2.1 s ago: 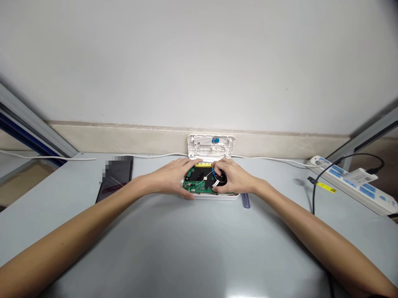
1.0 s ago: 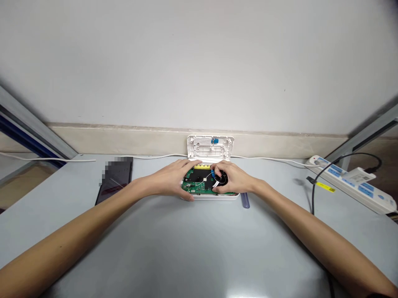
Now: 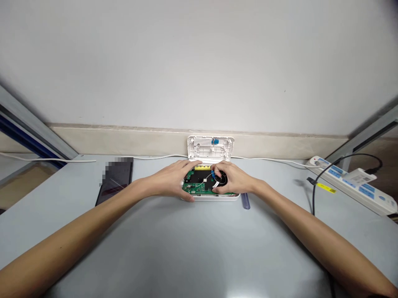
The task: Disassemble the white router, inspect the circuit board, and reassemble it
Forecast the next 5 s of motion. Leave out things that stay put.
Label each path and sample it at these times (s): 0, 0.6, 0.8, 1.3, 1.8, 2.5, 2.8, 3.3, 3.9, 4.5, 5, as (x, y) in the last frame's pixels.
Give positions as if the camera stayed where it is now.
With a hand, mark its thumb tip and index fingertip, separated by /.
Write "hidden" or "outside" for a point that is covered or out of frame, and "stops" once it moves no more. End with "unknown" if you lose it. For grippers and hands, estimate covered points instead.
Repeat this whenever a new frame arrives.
right hand: (215, 191)/(222, 178) (215, 191)/(220, 180) (216, 191)/(221, 180) (215, 192)/(220, 180) (215, 193)/(221, 180) (214, 193)/(219, 181) (213, 192)/(215, 180) (214, 189)/(215, 180) (214, 185)/(214, 180) (230, 147)/(234, 143) (232, 150)/(234, 150)

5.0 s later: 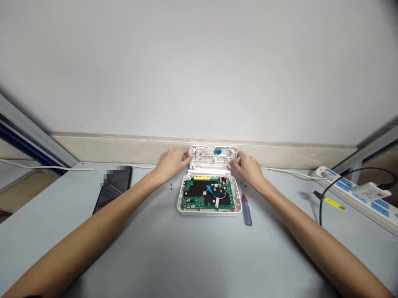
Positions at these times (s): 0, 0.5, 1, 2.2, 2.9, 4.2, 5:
white vented router cover: (213, 159) (211, 161) (212, 166) (211, 169) stops
blue fiber connector: (210, 190) (210, 190) (210, 190) (218, 171) (221, 163) stops
left hand: (193, 157)/(188, 160) (189, 159)/(182, 159) (213, 169)/(211, 153) (201, 168)/(210, 154) stops
right hand: (234, 160)/(235, 160) (238, 158)/(242, 165) (237, 165)/(241, 175) (224, 173)/(224, 178) (227, 167)/(227, 172) (226, 165)/(232, 171) (230, 164)/(232, 169)

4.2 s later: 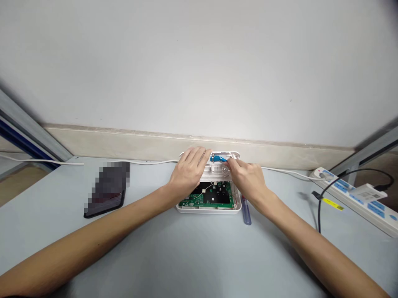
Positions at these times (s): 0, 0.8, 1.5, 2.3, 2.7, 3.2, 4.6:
white vented router cover: (211, 166) (211, 167) (211, 166) (212, 166) (212, 167) (212, 167) (214, 176)
left hand: (200, 165)/(212, 152) (199, 166)/(211, 152) (199, 165)/(211, 152) (199, 166)/(211, 151) (199, 166)/(212, 151) (199, 166)/(212, 152) (194, 179)/(200, 185)
right hand: (227, 163)/(232, 169) (231, 161)/(232, 167) (233, 160)/(228, 163) (233, 161)/(228, 163) (233, 160)/(228, 159) (234, 160)/(227, 159) (230, 199)/(220, 180)

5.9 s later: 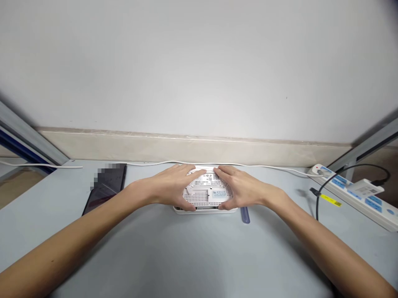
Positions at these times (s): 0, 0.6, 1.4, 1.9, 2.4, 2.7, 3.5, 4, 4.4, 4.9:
white vented router cover: (206, 190) (206, 193) (207, 178) stops
white router base shell: (206, 212) (206, 214) (207, 194) stops
purple-handled screwdriver: (245, 214) (245, 214) (245, 214) (245, 214) (245, 214) (245, 214) (245, 214) (241, 205) (243, 198) (220, 173)
left hand: (195, 210)/(207, 173) (193, 214)/(208, 175) (202, 180)/(205, 165) (204, 179)/(205, 164) (208, 183)/(209, 166) (211, 190)/(212, 169) (211, 189)/(211, 169) (210, 189)/(211, 168) (210, 189)/(211, 169) (213, 179)/(217, 170)
right hand: (222, 210)/(212, 177) (220, 212)/(212, 180) (213, 185)/(212, 164) (213, 183)/(213, 164) (217, 181)/(216, 162) (220, 174)/(216, 163) (240, 181)/(254, 187) (241, 191)/(246, 198) (239, 187)/(245, 190) (230, 162)/(232, 169)

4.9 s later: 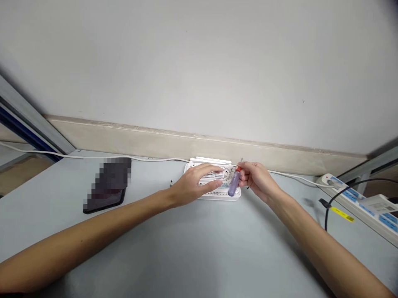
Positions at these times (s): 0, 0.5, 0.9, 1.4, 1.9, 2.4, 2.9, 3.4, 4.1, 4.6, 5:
purple-handled screwdriver: (236, 179) (231, 168) (225, 174) (226, 179) (224, 179) (232, 182) (229, 181) (228, 181) (225, 175) stops
small dark screw: (250, 184) (250, 184) (250, 184) (250, 184) (250, 184) (250, 184) (250, 184) (250, 184) (247, 173) (254, 170) (250, 171)
left hand: (220, 181)/(224, 172) (215, 174)/(219, 175) (213, 173)/(217, 177) (216, 179)/(220, 182) (216, 178)/(219, 183) (217, 179)/(221, 181) (217, 180)/(221, 182) (217, 179)/(220, 182) (214, 175)/(216, 176) stops
right hand: (237, 164)/(239, 172) (246, 153)/(242, 161) (234, 174)/(242, 184) (232, 182)/(226, 186) (226, 180)/(225, 183) (224, 179)/(226, 182) (227, 177)/(228, 184) (249, 171)/(262, 180) (244, 174)/(251, 183) (248, 169)/(257, 184) (246, 168)/(254, 184)

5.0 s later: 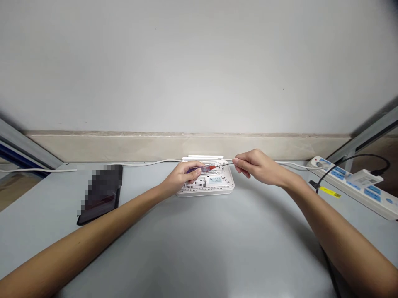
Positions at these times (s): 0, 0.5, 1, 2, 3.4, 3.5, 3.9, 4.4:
purple-handled screwdriver: (208, 168) (208, 169) (207, 169) (206, 152) (215, 143) (213, 145) (212, 151) (208, 148)
small dark screw: (232, 162) (231, 163) (230, 166) (217, 172) (226, 160) (226, 162) (222, 165) (225, 161)
left hand: (204, 170)/(208, 172) (204, 170)/(207, 172) (204, 171)/(206, 174) (212, 145)/(207, 149) (222, 136)/(219, 142) (217, 134)/(215, 139) (217, 144)/(214, 150) (213, 142)/(211, 147)
right hand: (233, 161)/(243, 175) (233, 161)/(238, 172) (231, 167)/(237, 177) (217, 175)/(222, 180) (231, 162)/(227, 166) (231, 162)/(225, 165) (228, 166)/(222, 169) (229, 160)/(224, 163)

